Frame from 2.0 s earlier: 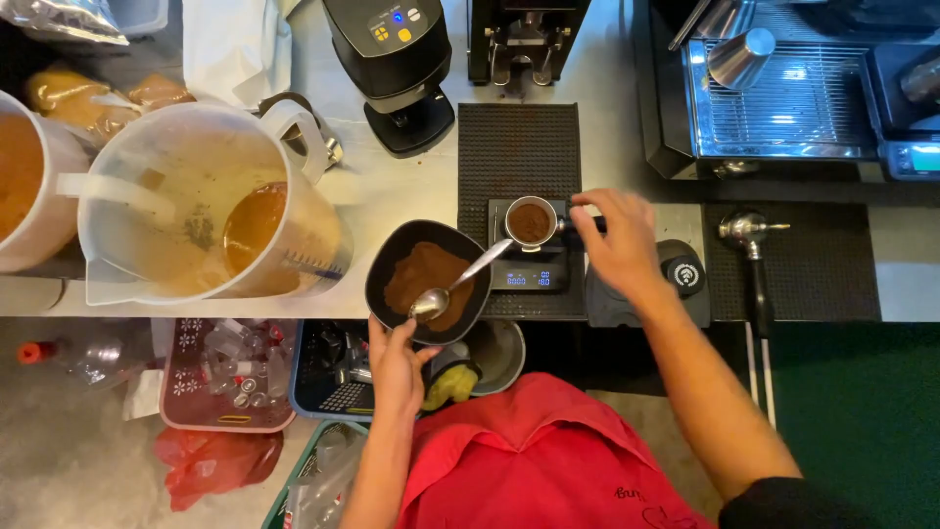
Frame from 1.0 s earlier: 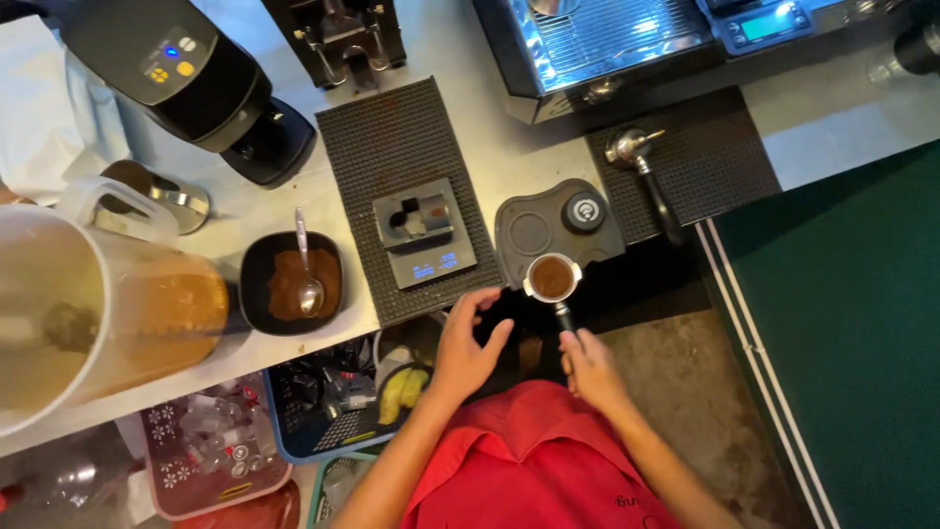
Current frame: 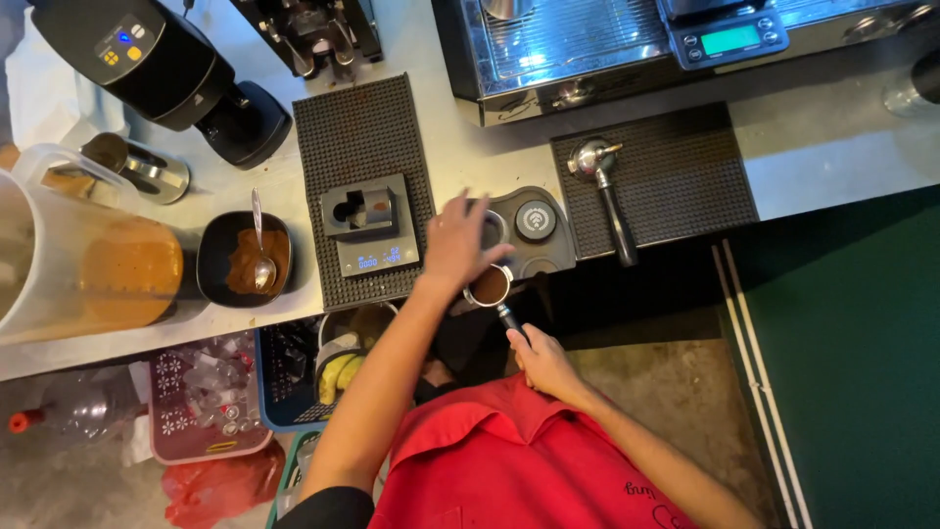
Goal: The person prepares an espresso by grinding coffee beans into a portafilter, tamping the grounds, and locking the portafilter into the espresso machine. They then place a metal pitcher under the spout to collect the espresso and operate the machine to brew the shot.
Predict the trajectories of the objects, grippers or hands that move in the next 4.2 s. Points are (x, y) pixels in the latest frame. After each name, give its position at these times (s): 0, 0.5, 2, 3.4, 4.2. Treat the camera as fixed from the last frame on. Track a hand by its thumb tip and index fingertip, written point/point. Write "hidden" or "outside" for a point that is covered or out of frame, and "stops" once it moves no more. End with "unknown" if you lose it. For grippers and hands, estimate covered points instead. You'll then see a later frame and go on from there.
black-handled portafilter with coffee: (496, 300) (498, 303) (504, 304) (224, 123) (219, 125)
round black coffee distributor: (535, 222) (524, 233) (513, 262) hidden hidden
left hand: (512, 252)/(489, 198) (527, 266)/(528, 206) (521, 284)/(534, 246) (360, 300)/(315, 264) (367, 300)/(329, 268)
right hand: (509, 331)/(513, 356) (514, 330)/(519, 355) (515, 329)/(521, 354) (223, 140)/(245, 150) (207, 146)/(230, 150)

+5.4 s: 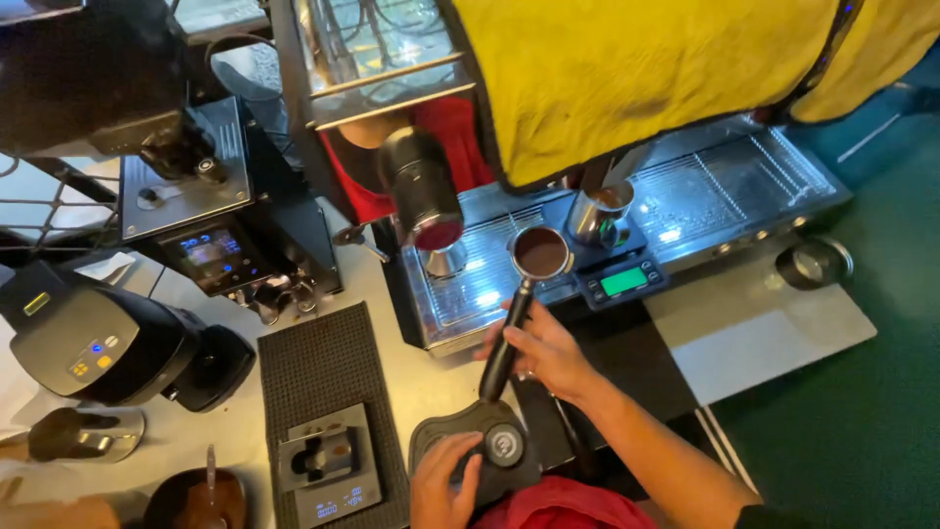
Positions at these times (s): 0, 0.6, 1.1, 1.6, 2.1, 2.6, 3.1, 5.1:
black-handled portafilter with coffee: (526, 291) (557, 222) (626, 181) (667, 205) stops
digital scale with green display: (613, 257) (613, 257) (613, 257) (614, 259) (592, 267) (571, 271) stops
left hand: (477, 456)/(482, 437) (583, 423)/(578, 411) (605, 375)/(596, 351) (595, 314)/(560, 283) (576, 321)/(547, 291) (555, 341)/(529, 314) (566, 434)/(548, 389) (569, 435)/(559, 422)
right hand: (507, 330)/(502, 308) (547, 217)/(537, 208) (655, 233)/(628, 176) (708, 202)/(680, 199) (631, 276)/(623, 256) (625, 282)/(621, 256) (603, 392)/(596, 352) (738, 299)/(718, 280)

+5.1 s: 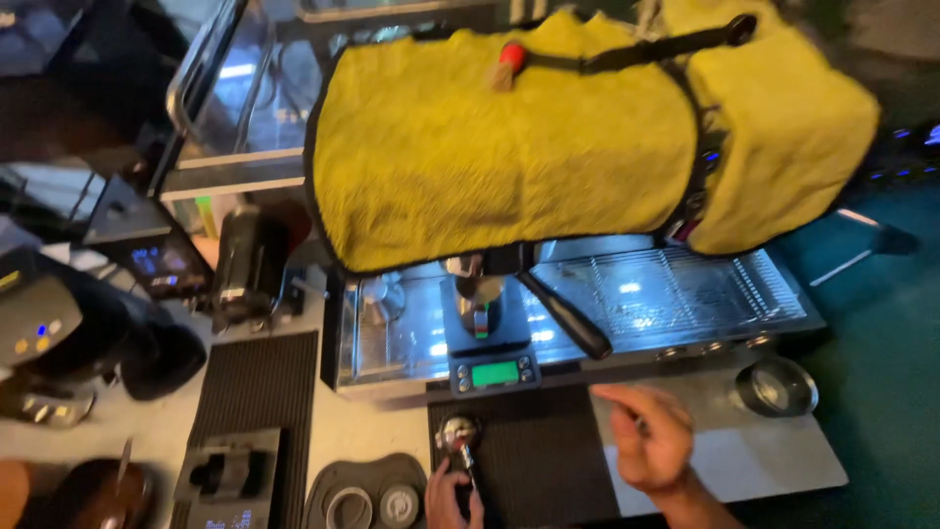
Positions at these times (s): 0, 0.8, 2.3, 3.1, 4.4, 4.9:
empty black-handled portafilter: (463, 451) (463, 445) (205, 446) (228, 451) stops
metal dosing ring: (350, 510) (350, 510) (220, 433) (190, 454) stops
left hand: (473, 495)/(467, 479) (442, 514)/(441, 503) (178, 492)/(158, 422) (135, 515)/(130, 479) outside/(174, 496) outside/(172, 496)
right hand: (609, 407)/(598, 381) (488, 484)/(491, 462) (232, 459)/(248, 444) outside/(242, 511) outside/(274, 474) outside/(276, 474)

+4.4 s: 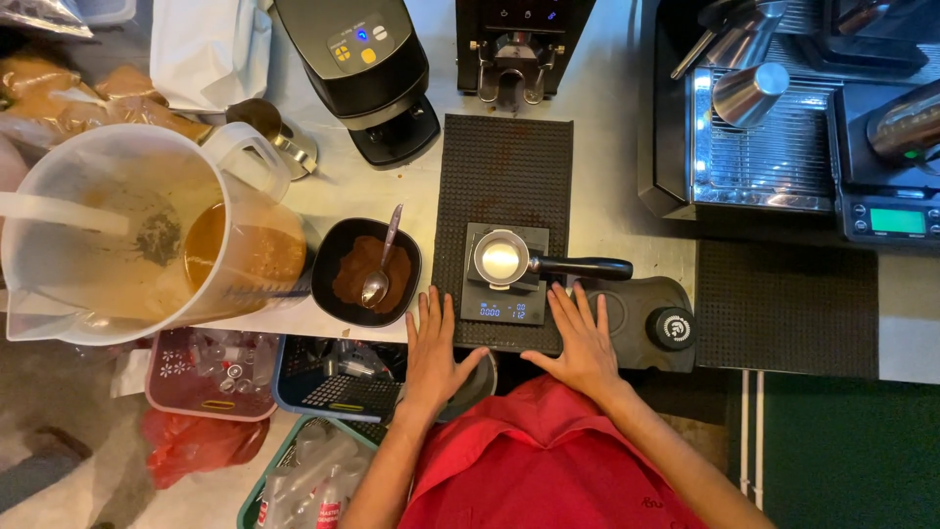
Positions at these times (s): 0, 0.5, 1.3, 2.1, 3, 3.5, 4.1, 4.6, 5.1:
left hand: (487, 349)/(449, 294) (488, 349)/(448, 293) (485, 344)/(445, 298) (745, 355)/(746, 334) (793, 321)/(778, 282) (808, 348)/(791, 293) (796, 377)/(796, 310) stops
right hand: (523, 356)/(547, 291) (521, 356)/(547, 292) (527, 353)/(551, 293) (783, 334)/(782, 319) (806, 317)/(828, 278) (799, 324)/(819, 284) (770, 377)/(821, 311) stops

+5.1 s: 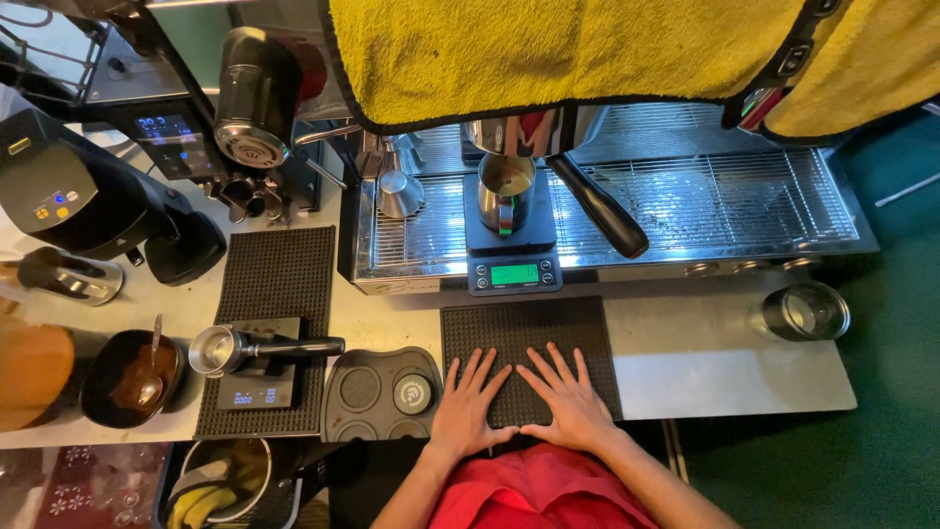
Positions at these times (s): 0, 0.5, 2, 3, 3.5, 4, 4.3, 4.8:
left hand: (517, 430)/(510, 366) (517, 430)/(511, 366) (518, 429)/(510, 365) (518, 429)/(510, 366) (519, 429)/(510, 367) (518, 412)/(510, 370) (517, 406)/(510, 371) (516, 403)/(509, 374)
right hand: (519, 432)/(516, 365) (518, 432)/(517, 364) (518, 432)/(516, 364) (518, 432)/(516, 364) (518, 431)/(516, 364) (518, 414)/(516, 365) (521, 406)/(516, 366) (518, 414)/(517, 366)

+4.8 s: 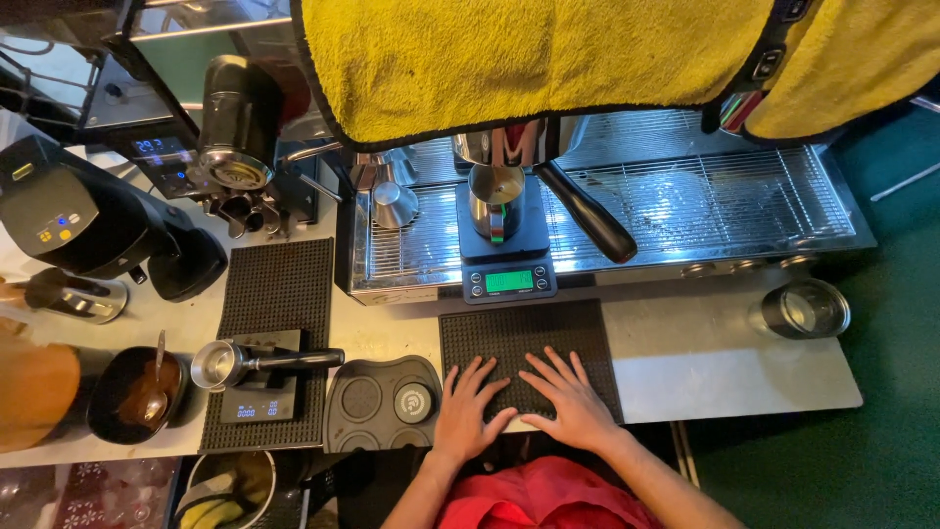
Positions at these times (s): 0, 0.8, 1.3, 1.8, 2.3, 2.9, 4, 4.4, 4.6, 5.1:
left hand: (516, 408)/(508, 380) (509, 369)/(497, 375) (518, 382)/(493, 340) (524, 398)/(505, 356) (525, 398)/(506, 355) (525, 397)/(505, 353) (508, 385)/(486, 338) (508, 383)/(489, 339) (503, 378)/(480, 336) (502, 374)/(486, 336)
right hand: (518, 420)/(517, 371) (522, 375)/(527, 366) (531, 366)/(531, 356) (529, 386)/(526, 365) (525, 379)/(548, 331) (527, 377)/(551, 330) (533, 364)/(554, 326) (538, 357)/(559, 316) (539, 358)/(550, 321) (530, 371)/(541, 325)

